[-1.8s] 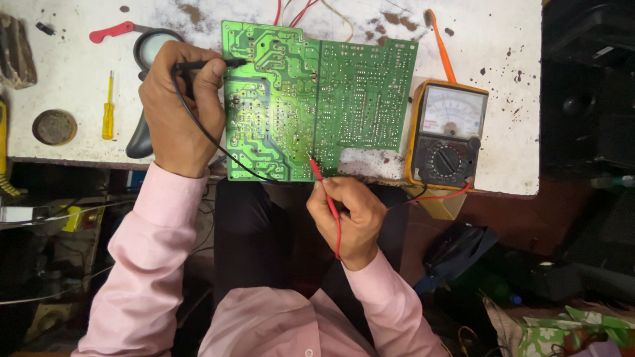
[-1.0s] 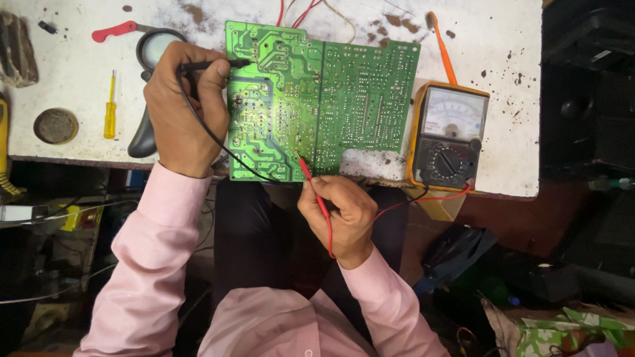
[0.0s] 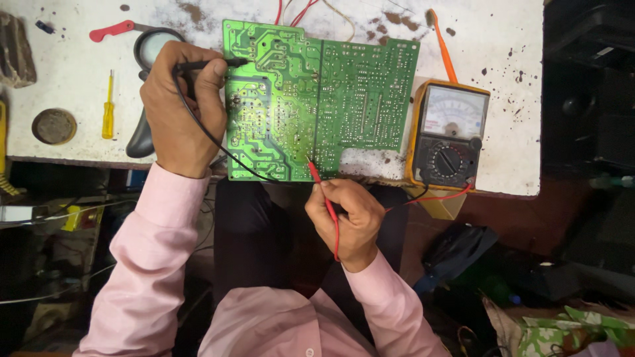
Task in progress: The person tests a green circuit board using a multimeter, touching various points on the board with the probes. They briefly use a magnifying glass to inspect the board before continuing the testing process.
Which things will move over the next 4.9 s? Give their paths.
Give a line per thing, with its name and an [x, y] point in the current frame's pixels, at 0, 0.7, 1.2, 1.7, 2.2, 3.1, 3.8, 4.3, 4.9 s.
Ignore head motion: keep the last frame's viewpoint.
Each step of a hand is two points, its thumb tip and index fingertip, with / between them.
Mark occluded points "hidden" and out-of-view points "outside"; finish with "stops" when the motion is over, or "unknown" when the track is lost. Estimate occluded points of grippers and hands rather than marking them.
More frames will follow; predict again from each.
red multimeter probe: [322, 190] [323, 190] [323, 191] [323, 189] [325, 190] [381, 249] outside outside outside
black multimeter probe: [212, 64] [213, 65] [213, 65] [214, 64] [216, 64] [364, 241] outside outside [424, 8]
green circuit board: [317, 102] [317, 102] [317, 102] [317, 102] [317, 102] [317, 102] [317, 102] [317, 102] [328, 120]
left hand: [218, 59]/[211, 69] [218, 58]/[212, 71] [217, 60]/[210, 67] [215, 62]/[213, 72] [215, 66]/[215, 74] [357, 251]/[352, 237] [373, 216]/[379, 200] [406, 186]/[409, 170] [393, 185]/[398, 161]
right hand: [318, 183]/[326, 189] [319, 185]/[328, 194] [318, 185]/[327, 194] [317, 184]/[328, 190] [320, 185]/[330, 192] [362, 248]/[372, 234] outside outside outside

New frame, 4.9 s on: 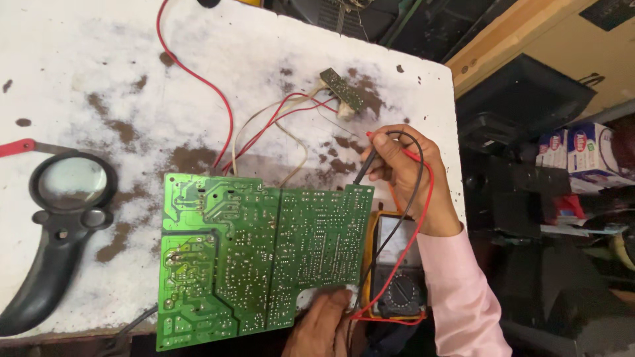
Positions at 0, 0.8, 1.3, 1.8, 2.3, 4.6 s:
red multimeter probe: [395, 147] [372, 177] [385, 180] [606, 322] outside hidden
black multimeter probe: [367, 163] [372, 194] [375, 212] [529, 289] outside hidden
green circuit board: [270, 258] [273, 259] [274, 263] [285, 267] stops
left hand: [342, 319]/[345, 293] [354, 321]/[345, 290] [355, 324]/[344, 291] outside/[343, 330] outside outside
right hand: [382, 137]/[373, 139] [354, 175]/[346, 185] [364, 178]/[360, 186] [578, 319]/[567, 286] outside [350, 343]/[360, 341]

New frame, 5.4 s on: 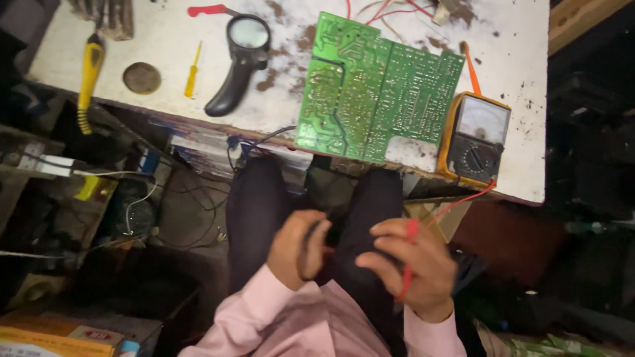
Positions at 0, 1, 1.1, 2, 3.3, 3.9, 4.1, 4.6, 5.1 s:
red multimeter probe: [409, 260] [486, 227] [490, 231] [455, 200] [412, 190] stops
black multimeter probe: [307, 243] [282, 51] [286, 41] [313, 35] [285, 14] [311, 43] stops
left hand: [323, 225]/[322, 214] [290, 51]/[288, 52] [293, 40]/[294, 45] [321, 42]/[316, 23] [283, 11]/[286, 9] [321, 50]/[317, 31] [322, 47]/[318, 28] [325, 50]/[321, 31] [326, 53]/[321, 34]
right hand: [360, 258]/[383, 240] [482, 213]/[481, 214] [488, 218]/[487, 219] [452, 186]/[457, 185] [405, 186]/[415, 179] stops

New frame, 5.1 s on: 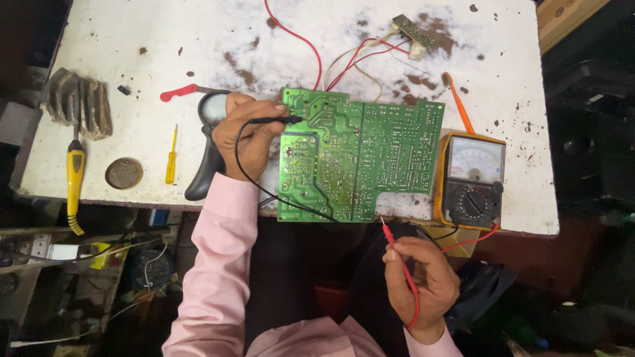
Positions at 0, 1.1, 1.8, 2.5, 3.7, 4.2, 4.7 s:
red multimeter probe: [399, 256] [396, 255] [369, 237] [361, 215] [355, 203] stops
black multimeter probe: [275, 120] [277, 123] [275, 117] [271, 116] [271, 117] [257, 119] [270, 117]
left hand: [291, 126]/[281, 109] [291, 129]/[283, 114] [291, 122]/[285, 109] [281, 116]/[276, 105] [283, 116]/[279, 106] [267, 120]/[267, 114] [280, 116]/[276, 115]
right hand: [394, 250]/[402, 243] [390, 249]/[399, 243] [362, 232]/[370, 229] [354, 210]/[364, 208] [349, 198]/[357, 200] stops

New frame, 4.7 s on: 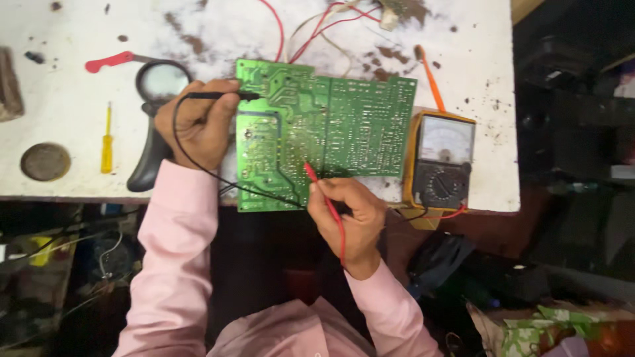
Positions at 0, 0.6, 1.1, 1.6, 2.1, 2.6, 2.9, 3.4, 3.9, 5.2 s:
red multimeter probe: [322, 192] [332, 198] [327, 194] [329, 202] [325, 210] [326, 211] [333, 213] [334, 213] [335, 213] [321, 199]
right hand: [314, 187]/[322, 186] [326, 190]/[335, 190] [321, 188]/[329, 187] [324, 196]/[333, 198] [318, 204]/[328, 206] [320, 206]/[327, 206] [325, 206]/[335, 207] [328, 206]/[339, 209] [329, 206]/[339, 208] [313, 193]/[322, 193]

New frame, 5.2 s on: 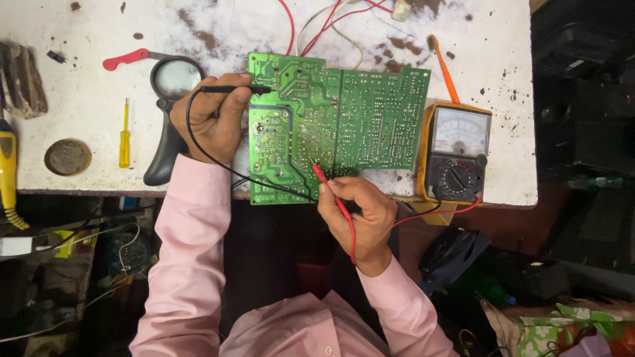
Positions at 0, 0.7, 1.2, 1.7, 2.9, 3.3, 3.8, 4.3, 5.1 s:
red multimeter probe: [331, 191] [330, 196] [331, 194] [335, 198] [332, 210] [332, 211] [331, 211] [331, 211] [333, 194]
black multimeter probe: [235, 89] [222, 91] [236, 90] stops
left hand: [247, 89]/[242, 78] [231, 94]/[233, 89] [250, 90]/[243, 79] stops
right hand: [323, 186]/[333, 186] [321, 191]/[333, 189] [324, 188]/[332, 187] [329, 193]/[337, 193] [326, 202]/[335, 204] [325, 203]/[334, 205] [324, 203]/[333, 205] [324, 203]/[334, 205] [325, 187]/[333, 190]

